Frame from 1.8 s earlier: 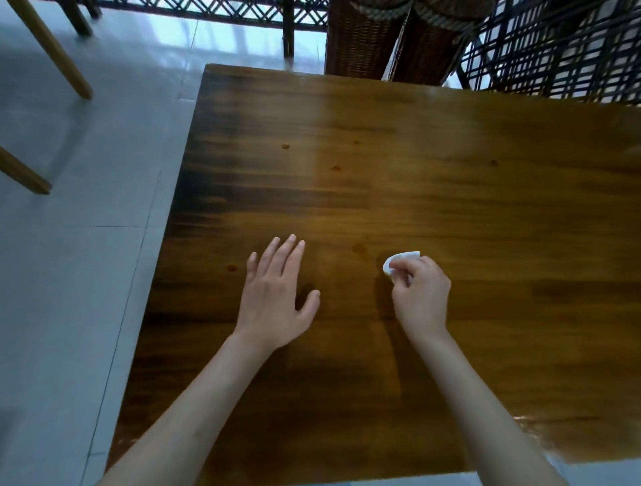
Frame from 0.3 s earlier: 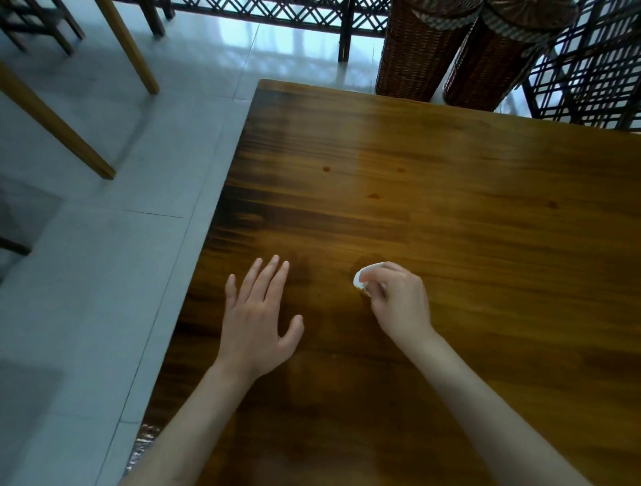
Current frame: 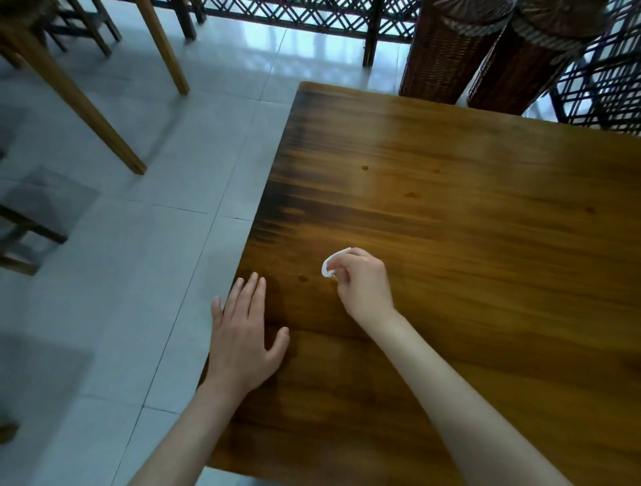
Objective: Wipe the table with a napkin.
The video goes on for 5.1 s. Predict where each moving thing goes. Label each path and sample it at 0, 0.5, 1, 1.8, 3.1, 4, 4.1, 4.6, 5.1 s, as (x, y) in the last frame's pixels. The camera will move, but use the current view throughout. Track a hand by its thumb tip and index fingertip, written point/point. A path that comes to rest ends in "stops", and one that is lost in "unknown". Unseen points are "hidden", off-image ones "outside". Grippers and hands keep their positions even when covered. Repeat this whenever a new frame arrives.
folded white paper napkin: (333, 263) (299, 273) (332, 264) (254, 272) (288, 302) (447, 209) (440, 196) (373, 157) (362, 172)
left hand: (289, 325)/(264, 284) (293, 332)/(270, 292) (283, 330)/(260, 286) (266, 379)/(256, 340) (264, 381)/(255, 341) (377, 212)/(363, 176) (375, 201)/(356, 165) (370, 194)/(342, 161) (370, 192)/(342, 160)
right hand: (338, 267)/(326, 264) (299, 281)/(293, 272) (341, 272)/(328, 270) (261, 278)/(249, 273) (295, 305)/(287, 306) (455, 211)/(447, 202) (449, 200)/(439, 191) (382, 158)/(372, 151) (370, 171)/(358, 174)

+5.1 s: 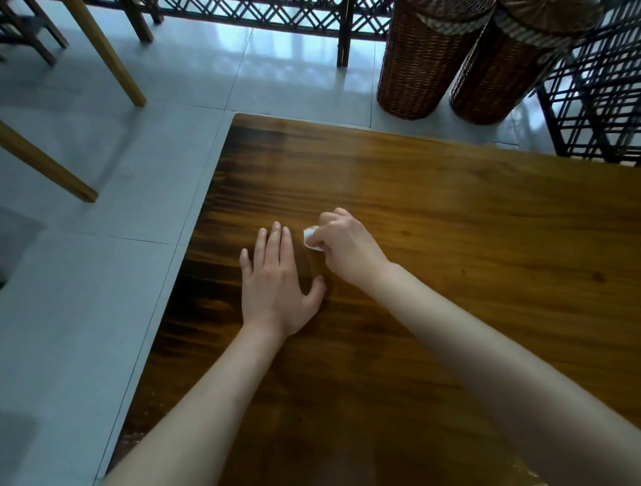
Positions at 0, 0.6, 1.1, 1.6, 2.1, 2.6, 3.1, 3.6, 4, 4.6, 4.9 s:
folded white paper napkin: (312, 238) (407, 199) (364, 258) (418, 216) (392, 276) (451, 257) (591, 246) (613, 246) (600, 290) (614, 282) (638, 289)
left hand: (322, 268)/(286, 224) (323, 269)/(287, 225) (320, 270)/(285, 227) (318, 270)/(286, 226) (315, 269)/(285, 227) (400, 324)/(375, 275) (480, 328)/(451, 278) (568, 327)/(535, 278) (574, 331)/(537, 281) stops
right hand: (323, 238)/(308, 242) (415, 200)/(405, 193) (380, 261)/(362, 257) (427, 223)/(416, 215) (405, 285)/(390, 275) (467, 267)/(449, 266) (599, 260)/(577, 257) (629, 258)/(607, 258) (616, 297)/(601, 303) (633, 290)/(609, 286) outside/(640, 269)

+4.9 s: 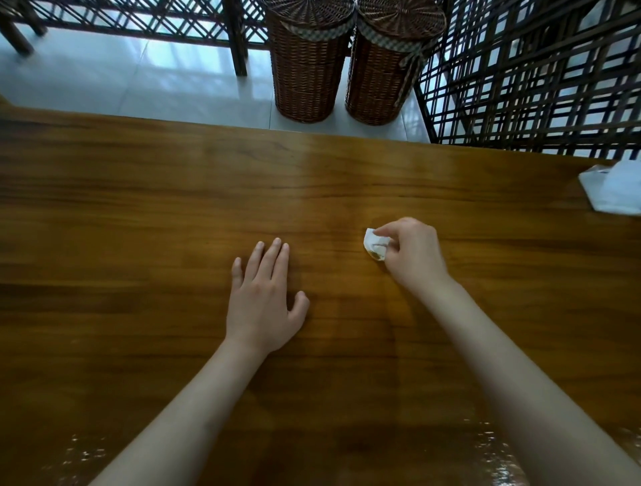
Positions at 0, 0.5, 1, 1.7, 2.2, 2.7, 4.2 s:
folded white paper napkin: (376, 245) (374, 250) (403, 234) (371, 250) (340, 311) (398, 469) hidden
left hand: (304, 286)/(284, 243) (303, 285)/(284, 244) (303, 287)/(284, 246) (301, 286)/(284, 244) (307, 338)/(296, 290) outside unknown
right hand: (390, 241)/(376, 226) (367, 246)/(364, 242) (404, 228)/(403, 222) (373, 245)/(372, 245) (349, 301)/(342, 298) (405, 468)/(397, 454) unknown

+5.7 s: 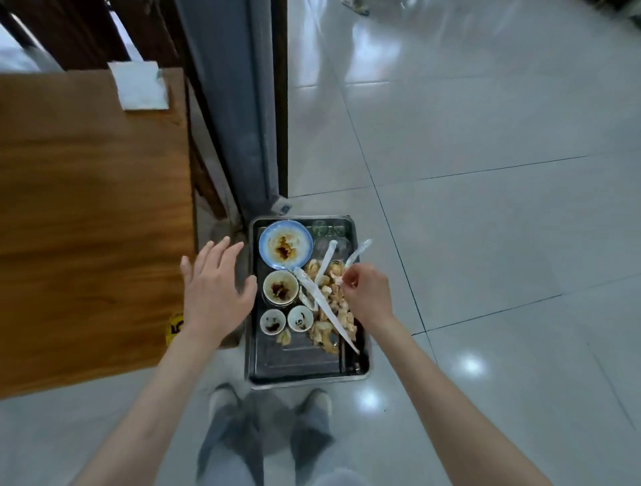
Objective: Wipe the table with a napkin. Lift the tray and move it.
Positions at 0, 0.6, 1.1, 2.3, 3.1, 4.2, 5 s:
folded white paper napkin: (343, 282) (351, 272) hidden hidden hidden (326, 256) (326, 256)
clear plastic pack of white napkins: (140, 86) (140, 86) (140, 86) (137, 100) (212, 170) (293, 246) (289, 248)
left hand: (251, 276)/(239, 242) (256, 297)/(242, 267) (189, 254)/(172, 226) (127, 113)/(134, 108) (195, 191)/(195, 189) (286, 258)/(288, 241) (284, 269)/(284, 261)
right hand: (347, 283)/(344, 284) (350, 279)/(345, 275) (293, 253)/(293, 249) (153, 167)/(162, 152) (248, 242)/(256, 227) (328, 289)/(327, 276) (320, 274)/(317, 264)

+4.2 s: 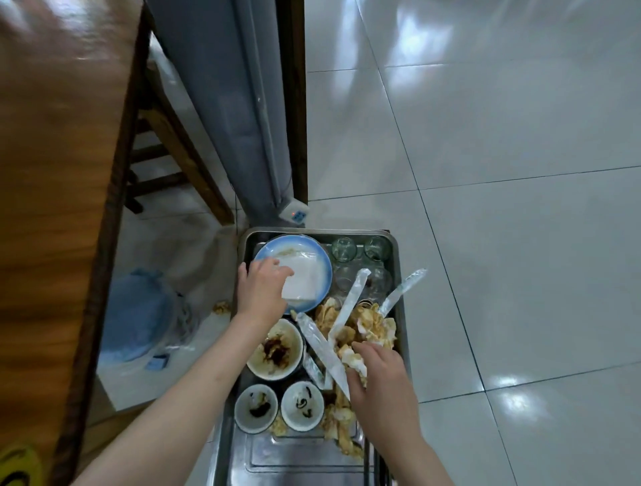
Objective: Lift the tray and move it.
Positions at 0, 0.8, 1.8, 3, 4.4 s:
metal tray with dirty dishes and waste: (316, 366) (316, 366) (316, 366) (331, 351) (322, 347)
left hand: (286, 294)/(291, 267) (273, 322)/(276, 305) (303, 415)/(274, 411) (331, 473)/outside outside
right hand: (348, 365)/(348, 338) (334, 340)/(331, 319) (329, 301)/(308, 277) (312, 246)/(299, 240) (312, 237)/(299, 230)

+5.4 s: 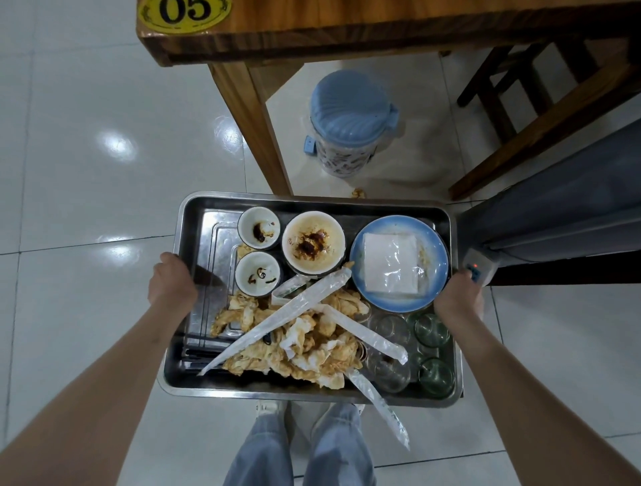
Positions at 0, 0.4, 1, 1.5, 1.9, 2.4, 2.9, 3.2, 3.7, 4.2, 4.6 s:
metal tray with dirty dishes and waste: (314, 298) (314, 298) (317, 300) (320, 310) (329, 347) outside outside outside hidden hidden hidden
left hand: (180, 286)/(171, 267) (179, 290)/(172, 270) (184, 297)/(175, 279) (163, 297)/(155, 279) (127, 301)/(106, 281) (50, 360)/(40, 313) outside/(170, 440) outside outside unknown
right hand: (462, 288)/(460, 282) (450, 293)/(456, 284) (448, 291)/(457, 277) (468, 297)/(479, 284) (528, 344)/(558, 340) outside outside outside unknown

